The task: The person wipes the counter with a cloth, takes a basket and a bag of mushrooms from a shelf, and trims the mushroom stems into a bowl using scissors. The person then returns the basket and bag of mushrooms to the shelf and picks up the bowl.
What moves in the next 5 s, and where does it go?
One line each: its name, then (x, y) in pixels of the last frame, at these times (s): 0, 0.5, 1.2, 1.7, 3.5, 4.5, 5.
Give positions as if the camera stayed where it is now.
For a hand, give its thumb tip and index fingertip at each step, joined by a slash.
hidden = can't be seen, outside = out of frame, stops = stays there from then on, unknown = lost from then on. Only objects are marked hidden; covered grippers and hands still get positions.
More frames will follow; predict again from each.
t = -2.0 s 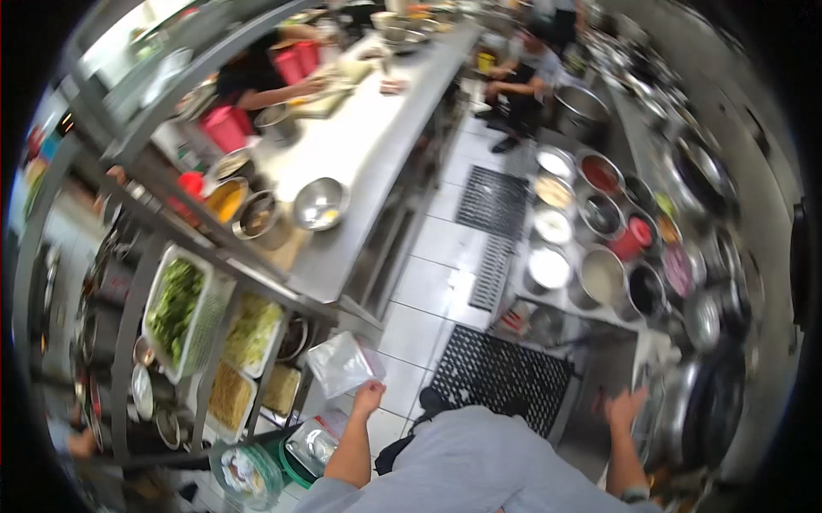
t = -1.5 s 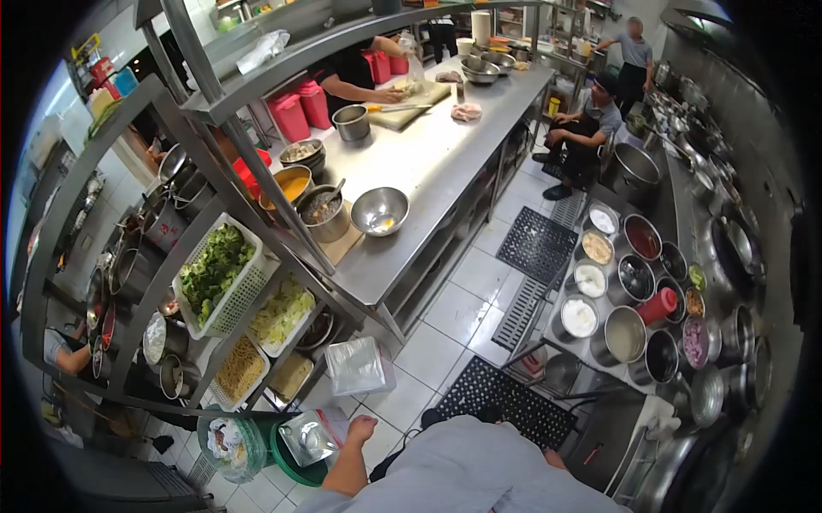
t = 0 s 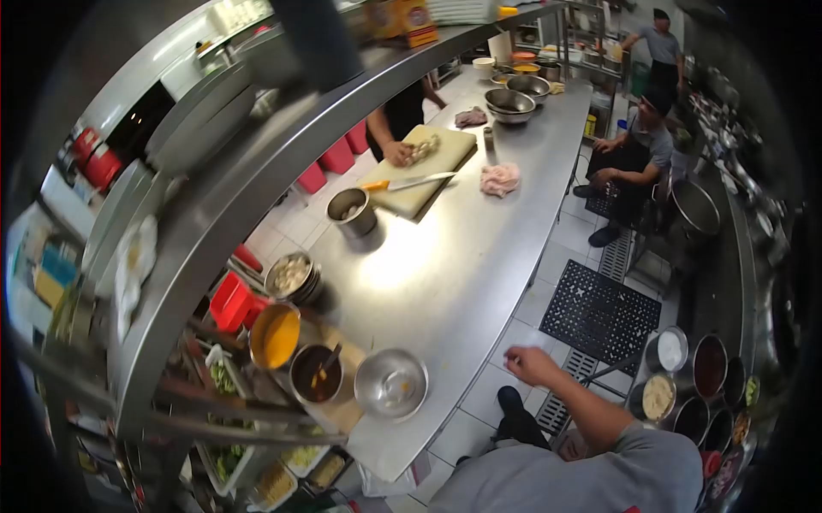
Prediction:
pink cloth: (500, 180) (493, 181) (421, 245) (404, 341) (452, 233) (411, 374) (399, 439)
small steel mixing bowl: (390, 385) (390, 385) (390, 385) (381, 451) outside outside outside

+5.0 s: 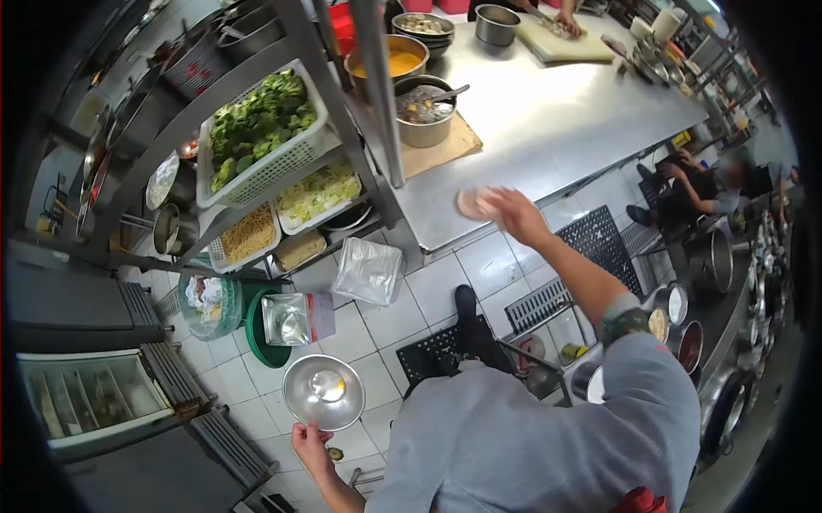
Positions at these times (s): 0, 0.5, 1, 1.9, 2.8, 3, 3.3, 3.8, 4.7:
pink cloth: (477, 204) (462, 167) (492, 129) (402, 225) (441, 286) (498, 278) (573, 95) (554, 92) (554, 92)
small steel mixing bowl: (324, 392) (322, 408) (315, 430) (304, 404) (305, 396) (300, 402) (295, 398) (323, 375) (506, 102)
left hand: (310, 420)/(311, 430) (316, 436)/(318, 444) (321, 455)/(324, 462) (304, 436)/(304, 441) (310, 422)/(311, 428) (307, 424)/(308, 430) (299, 419)/(299, 426) (313, 399)/(312, 405) (484, 155)/(480, 158)
right hand: (502, 210)/(490, 194) (448, 186)/(437, 174) (475, 138)/(475, 127) (426, 238)/(422, 229) (421, 317)/(409, 314) (477, 326)/(466, 306) (559, 109)/(571, 85) (443, 297)/(440, 264) (569, 171)/(565, 155)

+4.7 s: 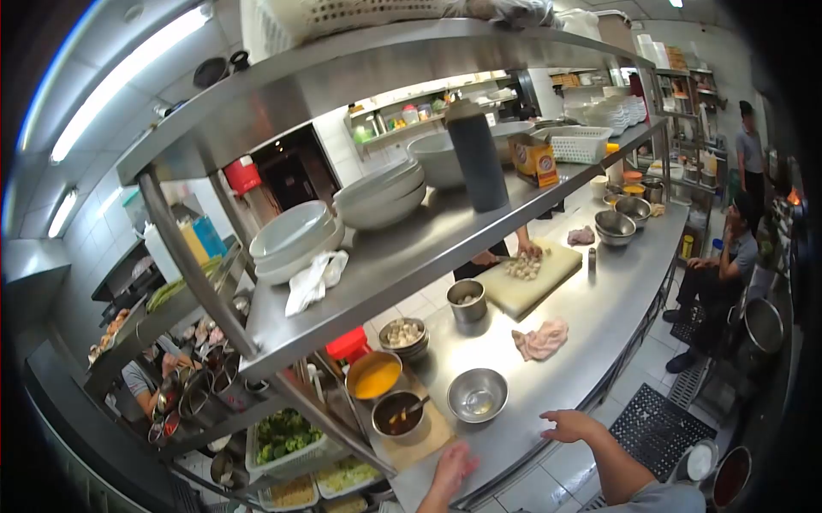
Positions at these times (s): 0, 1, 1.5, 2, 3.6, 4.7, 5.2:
pink cloth: (541, 340) (541, 340) (532, 340) (502, 387) (567, 311) stops
small steel mixing bowl: (478, 395) (458, 372) (453, 391) stops
left hand: (463, 450)/(465, 450) outside outside outside outside unknown
right hand: (542, 437)/(543, 417) (466, 398)/(467, 393) (523, 333)/(529, 326) (490, 398)/(487, 381) outside unknown

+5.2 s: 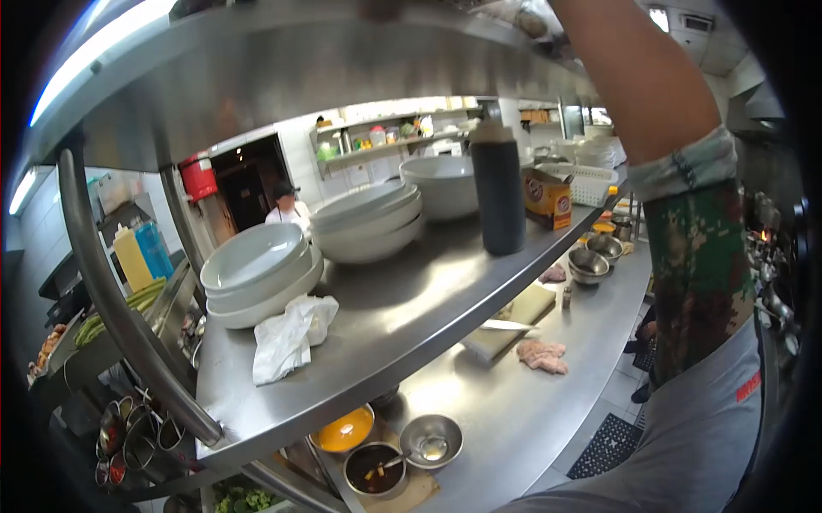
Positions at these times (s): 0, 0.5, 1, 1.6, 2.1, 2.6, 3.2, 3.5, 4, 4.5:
white plastic basket of mushrooms: hidden hidden (719, 278) (592, 417) (537, 404) (521, 412) stops
black-handled scissors: hidden hidden hidden (619, 399) (619, 399) (549, 394) (564, 404) (567, 404) (566, 408) (571, 400)

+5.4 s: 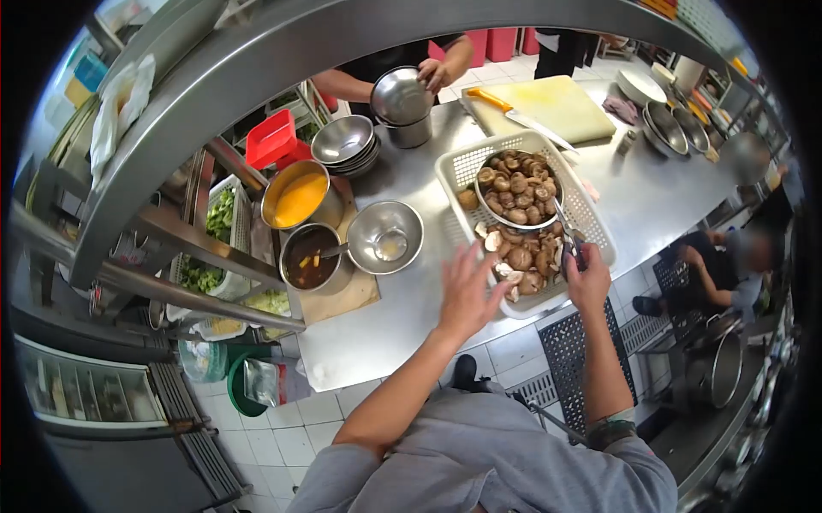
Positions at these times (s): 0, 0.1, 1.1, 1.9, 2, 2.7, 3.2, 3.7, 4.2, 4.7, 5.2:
black-handled scissors: (570, 240) (562, 240) (555, 249) stops
left hand: (503, 285)/(491, 256) (438, 287)/(417, 268) (254, 435)/(251, 399) unknown
right hand: (569, 257)/(580, 250) (568, 258)/(578, 252) (431, 410)/(430, 394) unknown

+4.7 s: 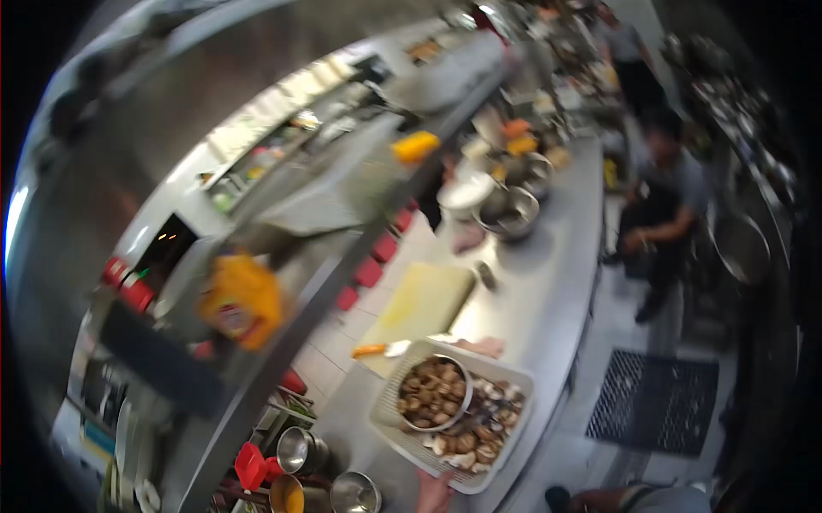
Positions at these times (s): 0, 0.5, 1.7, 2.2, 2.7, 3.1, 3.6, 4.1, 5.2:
small steel mixing bowl: (356, 494) (356, 494) (356, 494) (356, 494) (356, 494) (356, 494) (356, 494) (356, 494) (355, 420)
clear plastic bag of mushrooms: (68, 126) (68, 126) (70, 111) (124, 81) (590, 133) outside outside outside (402, 502)
left hand: (453, 472)/(436, 453) outside/(373, 503) (47, 348)/(72, 300) unknown

